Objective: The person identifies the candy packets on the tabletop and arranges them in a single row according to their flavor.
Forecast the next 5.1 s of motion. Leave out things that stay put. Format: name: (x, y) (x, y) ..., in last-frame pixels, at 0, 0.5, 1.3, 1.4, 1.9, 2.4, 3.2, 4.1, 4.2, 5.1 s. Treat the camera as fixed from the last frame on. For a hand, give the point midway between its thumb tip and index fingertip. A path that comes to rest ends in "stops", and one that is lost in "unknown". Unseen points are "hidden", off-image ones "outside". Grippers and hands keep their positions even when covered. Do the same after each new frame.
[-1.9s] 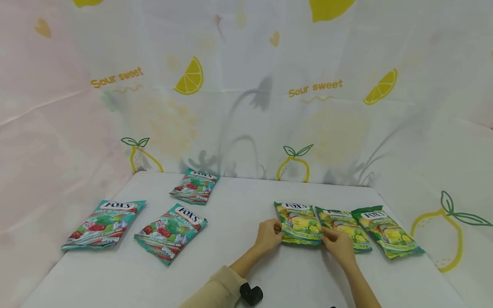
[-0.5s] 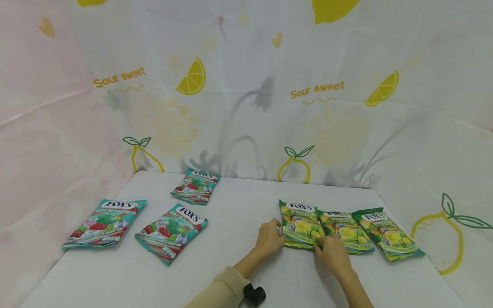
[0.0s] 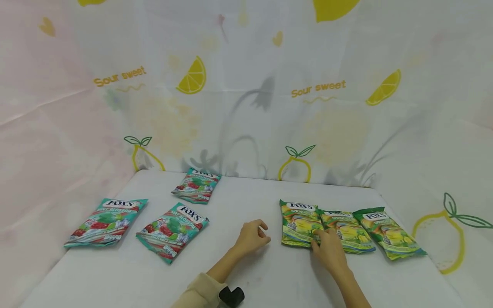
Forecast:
left hand: (265, 236) (256, 236) (241, 236) (239, 236) (224, 234) (204, 227) (166, 218) (143, 224) (143, 226) (150, 240)
right hand: (309, 239) (285, 239) (261, 239) (259, 239) (245, 239) (232, 241) (211, 245) (186, 250) stops

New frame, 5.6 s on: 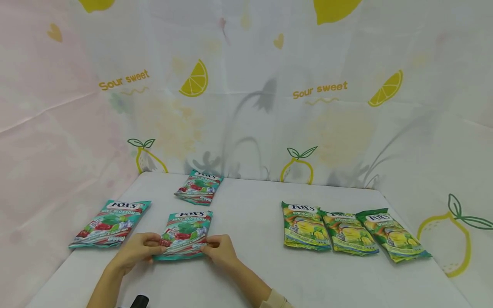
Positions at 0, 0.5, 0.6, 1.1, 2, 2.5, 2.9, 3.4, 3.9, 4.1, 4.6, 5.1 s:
teal Fox's candy packet: (185, 235) (194, 234) (197, 233) (208, 231) (229, 224) (239, 221) (245, 218) (253, 216) (257, 217) (258, 217) (262, 219) (264, 220)
left hand: (160, 246) (172, 246) (175, 245) (187, 244) (210, 237) (220, 233) (226, 230) (234, 226) (238, 225) (240, 224) (244, 226) (246, 227)
right hand: (197, 247) (206, 245) (209, 245) (219, 242) (243, 234) (253, 230) (259, 227) (267, 224) (270, 226) (271, 227) (275, 228) (279, 230)

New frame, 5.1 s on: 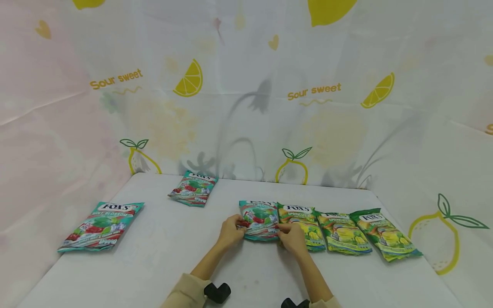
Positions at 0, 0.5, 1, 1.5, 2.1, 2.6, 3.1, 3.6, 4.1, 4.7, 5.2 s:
left hand: (241, 228) (242, 230) (242, 232) (241, 233) (241, 232) (240, 233) (236, 234) (231, 233) (216, 231) (191, 234) (178, 229)
right hand: (274, 231) (276, 234) (278, 239) (278, 242) (278, 241) (278, 240) (272, 234) (244, 239) (222, 237) (205, 237) (199, 228)

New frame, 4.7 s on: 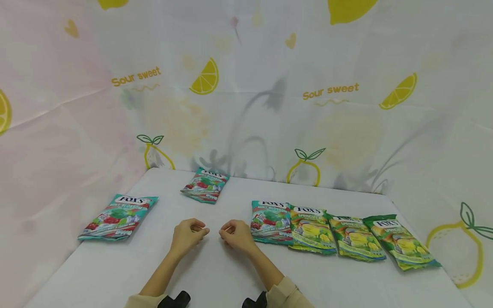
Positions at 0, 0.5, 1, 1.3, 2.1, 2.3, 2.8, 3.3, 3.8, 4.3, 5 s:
teal Fox's candy packet: (206, 185) (206, 185) (206, 185) (206, 185) (206, 185) (206, 185) (206, 185) (205, 186) (206, 186) (207, 190) (207, 198)
left hand: (202, 230) (190, 224) (185, 220) (184, 217) (182, 205) (181, 202) (181, 196) (179, 190) (183, 191) (182, 199) (183, 207)
right hand: (216, 233) (209, 225) (208, 219) (208, 215) (206, 206) (206, 205) (207, 202) (211, 201) (212, 200) (216, 203) (217, 209)

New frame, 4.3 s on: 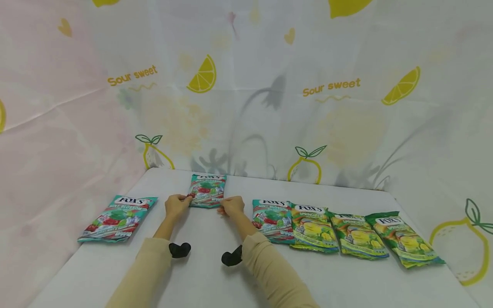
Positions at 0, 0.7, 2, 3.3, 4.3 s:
teal Fox's candy packet: (207, 190) (207, 198) (207, 219) (222, 218) (231, 217)
left hand: (182, 198) (183, 207) (179, 234) (197, 229) (206, 227)
right hand: (216, 203) (218, 209) (216, 230) (232, 226) (241, 225)

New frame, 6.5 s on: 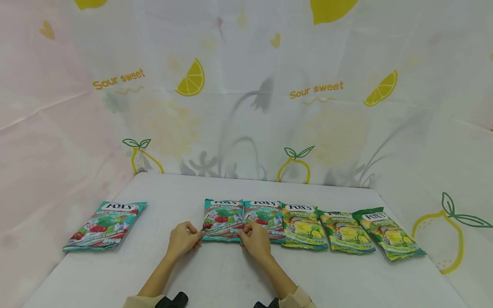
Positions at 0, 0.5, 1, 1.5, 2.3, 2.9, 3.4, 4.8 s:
left hand: (196, 236) (195, 237) (185, 227) (186, 227) (171, 238) (143, 244) (118, 249) (62, 254)
right hand: (235, 234) (236, 235) (237, 233) (232, 233) (193, 248) (170, 252) (154, 255) (120, 261)

